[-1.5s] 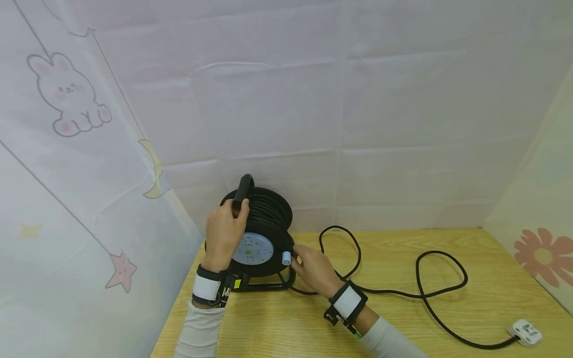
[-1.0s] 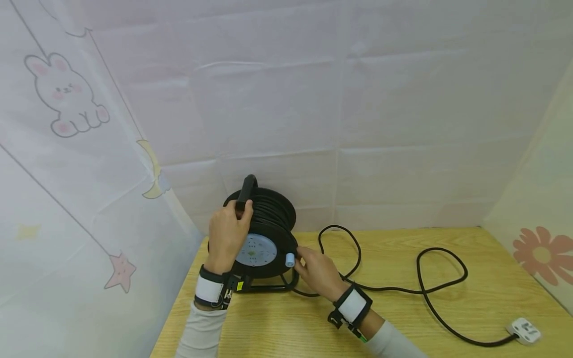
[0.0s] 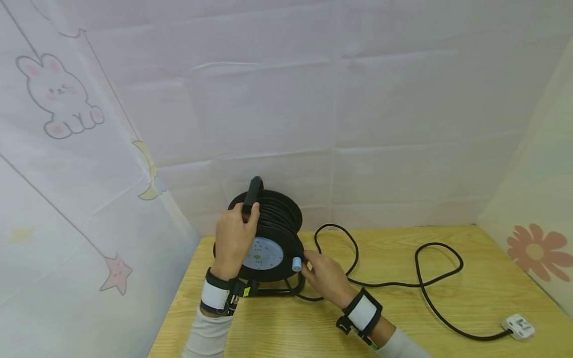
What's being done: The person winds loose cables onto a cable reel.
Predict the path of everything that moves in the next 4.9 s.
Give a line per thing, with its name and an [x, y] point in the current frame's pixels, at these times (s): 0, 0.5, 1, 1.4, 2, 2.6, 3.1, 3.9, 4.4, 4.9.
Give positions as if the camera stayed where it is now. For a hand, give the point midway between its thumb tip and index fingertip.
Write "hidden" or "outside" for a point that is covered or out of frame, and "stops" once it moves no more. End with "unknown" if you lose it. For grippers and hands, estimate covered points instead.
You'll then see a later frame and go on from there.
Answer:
black cable reel: [262, 239] [267, 240] [272, 240] [277, 241] stops
black cable with white plug: [420, 285] [420, 285] [420, 285] [420, 285] [420, 285] [420, 285] [428, 277] [428, 273] stops
left hand: [259, 210] [265, 212] [271, 212] [276, 213] [282, 215] [282, 217] [274, 226] [324, 279] [330, 276] [327, 284]
right hand: [307, 268] [312, 269] [318, 271] [322, 272] [326, 273] [327, 274] [319, 295] [315, 296] [323, 304] [323, 303]

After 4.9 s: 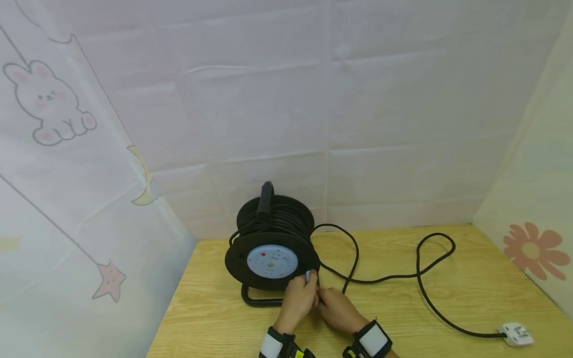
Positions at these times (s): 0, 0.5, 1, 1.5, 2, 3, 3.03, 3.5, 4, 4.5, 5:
black cable with white plug: [416, 273] [415, 270] [413, 269] [411, 268] [399, 260] [380, 267] stops
left hand: [322, 286] [320, 289] [318, 291] [316, 291] [314, 294] [311, 295] [311, 295] [310, 296] [309, 297] stops
right hand: [320, 305] [316, 298] [314, 294] [315, 294] [317, 293] [324, 295] [324, 295] [325, 295] [326, 295] [326, 293] [331, 292]

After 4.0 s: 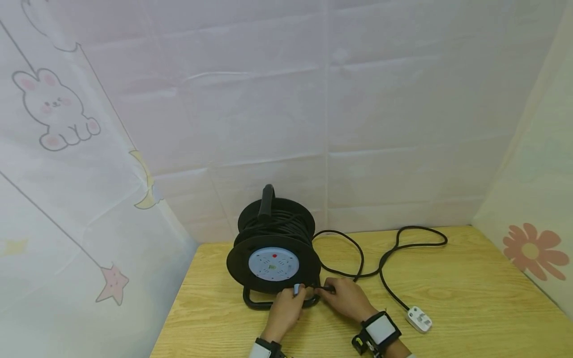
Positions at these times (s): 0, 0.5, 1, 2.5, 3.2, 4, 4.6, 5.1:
left hand: [310, 299] [309, 299] [307, 299] [300, 301] [299, 300] [294, 300] stops
right hand: [327, 296] [328, 295] [332, 293] [346, 277] [349, 277] [349, 268] [354, 267] [354, 271]

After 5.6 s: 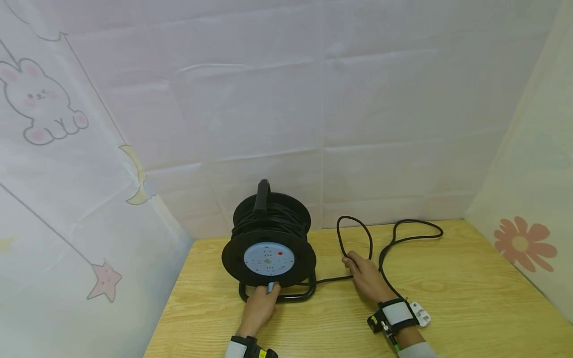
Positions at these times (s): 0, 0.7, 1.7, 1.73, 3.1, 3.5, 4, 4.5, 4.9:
left hand: [283, 294] [276, 295] [270, 294] [270, 294] [270, 296] [270, 295] [268, 295] stops
right hand: [351, 264] [352, 263] [353, 264] [354, 264] [349, 252] [350, 254] [357, 249] [360, 246] [363, 245]

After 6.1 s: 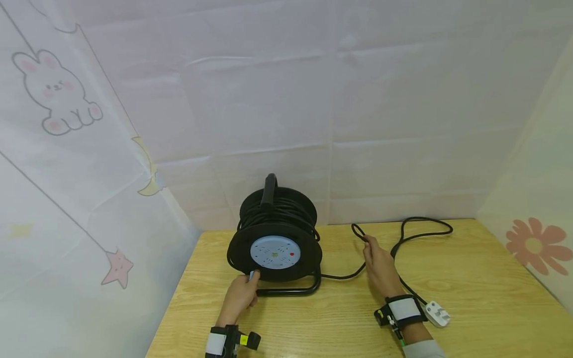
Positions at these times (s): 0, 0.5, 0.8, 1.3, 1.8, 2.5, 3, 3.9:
left hand: [263, 285] [260, 284] [259, 283] [256, 281] [256, 281] [254, 279] [252, 277] [248, 273]

